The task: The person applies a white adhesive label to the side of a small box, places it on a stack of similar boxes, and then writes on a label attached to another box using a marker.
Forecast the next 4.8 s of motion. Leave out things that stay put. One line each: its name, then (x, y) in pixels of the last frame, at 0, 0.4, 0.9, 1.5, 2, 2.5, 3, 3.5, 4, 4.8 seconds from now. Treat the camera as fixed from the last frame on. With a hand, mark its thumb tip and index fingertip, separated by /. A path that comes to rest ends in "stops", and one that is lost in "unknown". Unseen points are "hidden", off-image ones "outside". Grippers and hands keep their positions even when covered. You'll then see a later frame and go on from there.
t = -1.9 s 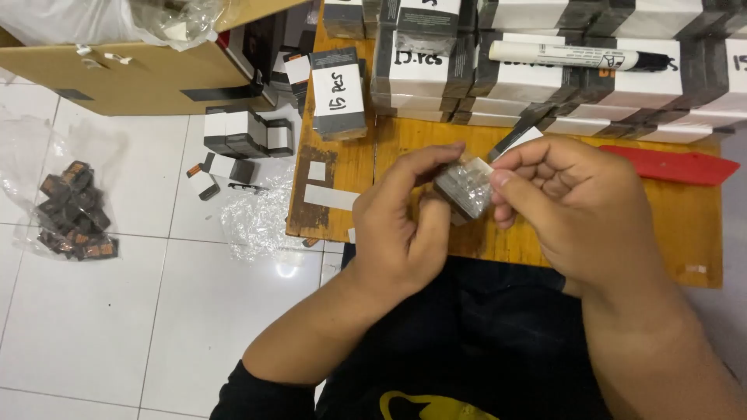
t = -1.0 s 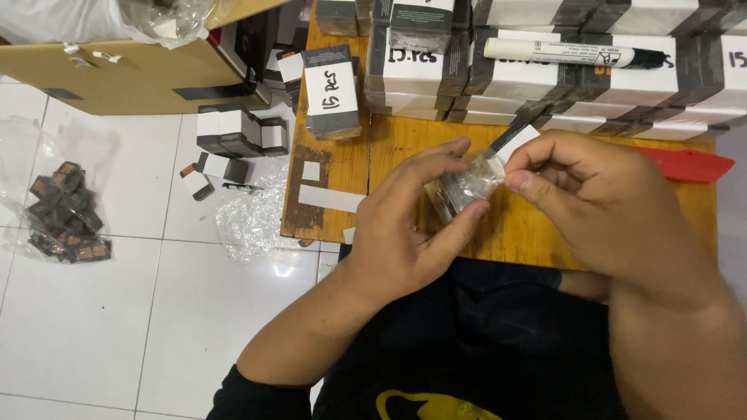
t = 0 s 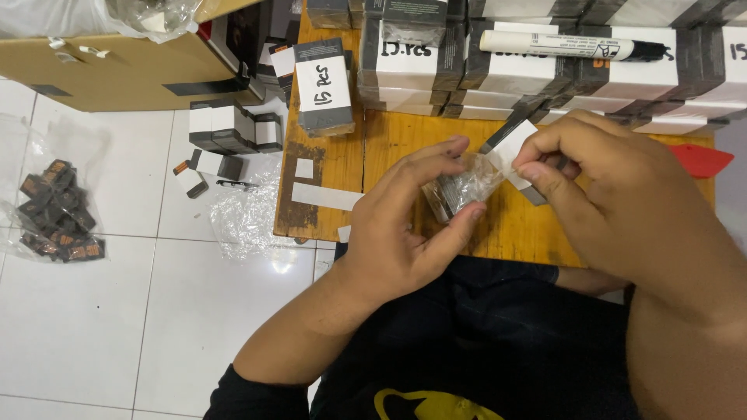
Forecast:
plastic-wrapped pack of flat cartons: (460, 188) (463, 188) (461, 181) (455, 177) (445, 172) (443, 183) (442, 185) (439, 185) (445, 194) (453, 182)
small piece of white tape: (512, 175) (519, 168) (544, 154) (548, 179) (550, 199) stops
left hand: (482, 210)/(463, 168) (480, 211)/(462, 166) (468, 210)/(460, 147) (446, 206)/(434, 146) (423, 185)/(425, 138) (423, 192)/(432, 171) (426, 194)/(422, 175) (433, 201)/(418, 160) (435, 204)/(436, 172) (437, 182)/(433, 178)
right hand: (534, 168)/(526, 171) (538, 160)/(535, 160) (562, 150)/(558, 152) (580, 184)/(571, 183) (540, 202)/(574, 174) (450, 167)/(448, 156) (465, 176)/(453, 159) (477, 201)/(481, 168) (490, 174)/(470, 170) (484, 169)/(481, 162)

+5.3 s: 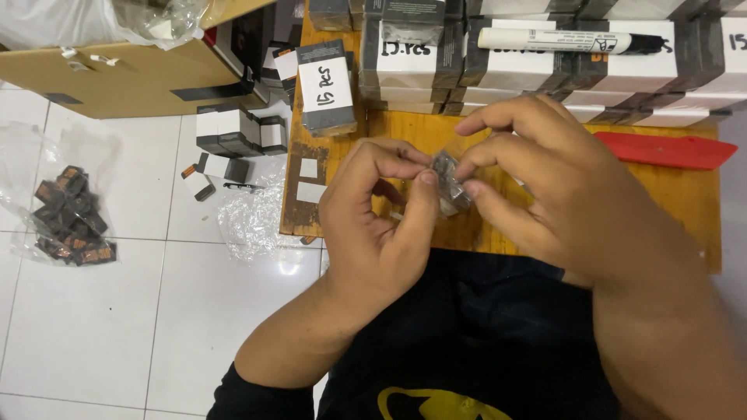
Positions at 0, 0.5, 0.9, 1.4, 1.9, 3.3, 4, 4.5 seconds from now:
plastic-wrapped pack of flat cartons: (449, 184) (446, 184) (448, 184) (446, 190) (448, 188) (477, 203) (471, 200) (470, 197)
left hand: (424, 173)/(420, 184) (406, 182)/(418, 144) (432, 189)/(411, 163) (441, 199)/(416, 171) (443, 200)/(422, 172) (455, 225)/(449, 218) (455, 214)/(449, 192) (455, 218)/(453, 201)
right hand: (470, 183)/(461, 178) (466, 188)/(467, 184) (504, 190)/(494, 188) (433, 223)/(490, 197) (471, 185)/(471, 193) (488, 220)/(521, 210) (480, 213)/(491, 198) (469, 230)/(473, 207)

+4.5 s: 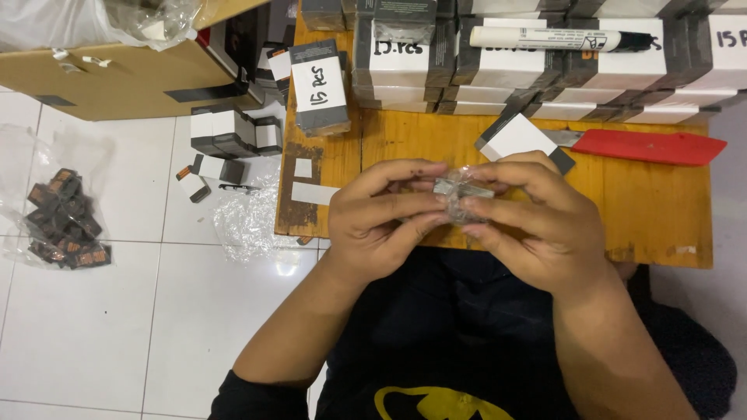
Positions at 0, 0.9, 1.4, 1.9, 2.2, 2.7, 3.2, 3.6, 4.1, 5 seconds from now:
plastic-wrapped pack of flat cartons: (462, 195) (460, 191) (435, 181) (453, 169) (458, 172) (456, 192) (456, 194) (457, 186) (462, 190) (458, 199)
left hand: (447, 215)/(445, 199) (463, 215)/(447, 190) (410, 150)/(406, 142) (442, 174)/(434, 157) (449, 182)/(440, 154) (447, 208)/(430, 164) (459, 207)/(450, 191) (445, 198)/(442, 177) (450, 208)/(451, 191) (449, 215)/(453, 199)
right hand: (462, 228)/(466, 204) (475, 206)/(474, 168) (486, 191)/(478, 145) (464, 195)/(476, 134) (472, 177)/(474, 146) (492, 158)/(433, 166) (468, 189)/(468, 193) (451, 227)/(488, 179) (459, 206)/(476, 193) (474, 195)/(453, 147)

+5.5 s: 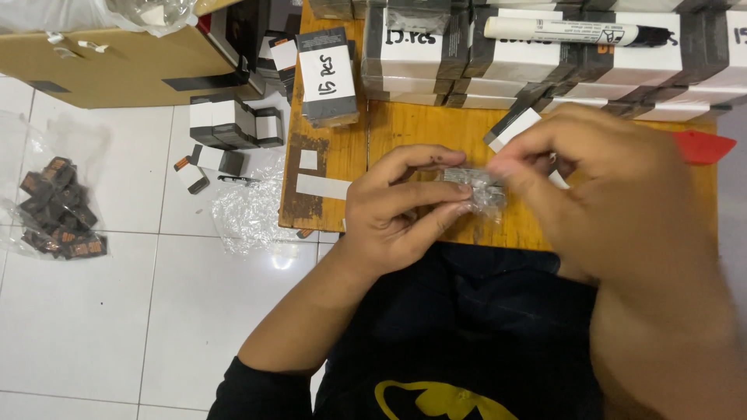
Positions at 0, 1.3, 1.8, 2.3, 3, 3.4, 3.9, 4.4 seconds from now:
plastic-wrapped pack of flat cartons: (473, 190) (472, 213) (474, 191) (478, 198) (479, 209) (484, 218) (485, 224) (481, 225)
left hand: (466, 204)/(467, 190) (466, 232)/(469, 229) (458, 196)/(454, 187) (474, 240)/(455, 196) (461, 227)/(467, 213) (472, 234)/(474, 224) (473, 236)/(476, 229) (469, 239)/(457, 209)
right hand: (494, 163)/(504, 166) (476, 244)/(491, 201) (489, 239)/(513, 156) (492, 213)/(515, 193) (486, 231)/(497, 210) (480, 231)/(487, 219) (482, 224)/(491, 224) (480, 226)/(491, 228)

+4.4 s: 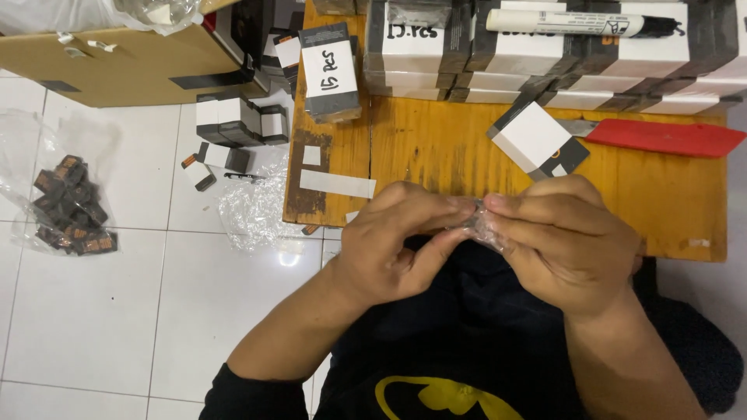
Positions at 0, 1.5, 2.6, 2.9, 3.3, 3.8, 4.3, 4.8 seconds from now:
left hand: (467, 233)/(455, 204) (471, 224)/(475, 207) (472, 220)/(474, 210) (472, 227)/(474, 218) (471, 229)/(475, 219) (478, 236)/(478, 219) (476, 231)/(476, 221) (473, 217)/(438, 184)
right hand: (479, 221)/(490, 223) (487, 220)/(482, 210) (483, 204)/(480, 211) (478, 238)/(496, 200) (483, 227)/(489, 233) (485, 221)/(484, 227) (488, 225)/(495, 219) (484, 222)/(493, 169)

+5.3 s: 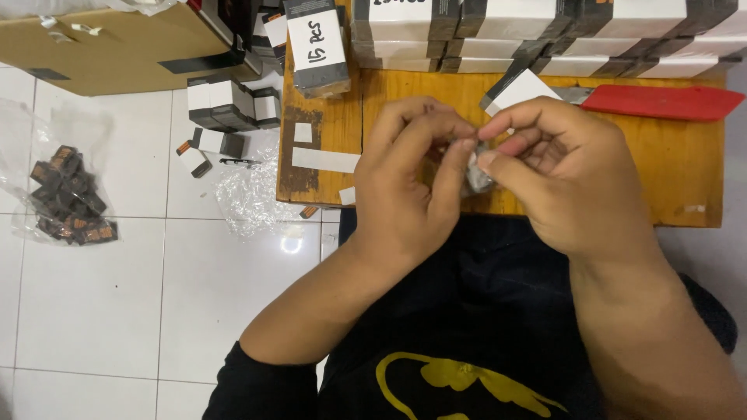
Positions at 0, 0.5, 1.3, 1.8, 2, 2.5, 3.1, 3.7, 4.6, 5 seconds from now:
plastic-wrapped pack of flat cartons: (476, 170) (472, 161) (462, 164) (467, 163) (464, 162) (467, 162) (469, 160) (465, 161) (466, 168) (464, 171)
small piece of white tape: hidden hidden (555, 144) (552, 144) (556, 139) (569, 136) (583, 125) (471, 163) (471, 171) (471, 173)
small black and white box: (523, 96) (523, 96) (523, 96) (523, 96) (523, 96) (537, 102) (542, 100) (541, 88) stops
left hand: (465, 136)/(469, 132) (482, 191)/(478, 152) (486, 195)/(468, 155) (485, 195)/(470, 150) (482, 194)/(467, 153) (482, 191)/(471, 151) (487, 192)/(472, 148) (486, 187)/(476, 142) (484, 191)/(473, 143) (482, 196)/(471, 141)
right hand: (478, 158)/(479, 138) (485, 156)/(491, 125) (569, 165)/(580, 129) (569, 156)/(565, 147) (574, 145)/(573, 135) (572, 123)/(584, 139) (587, 127)/(613, 102) (476, 161)/(516, 140) (482, 170)/(485, 152) (485, 167)/(480, 158)

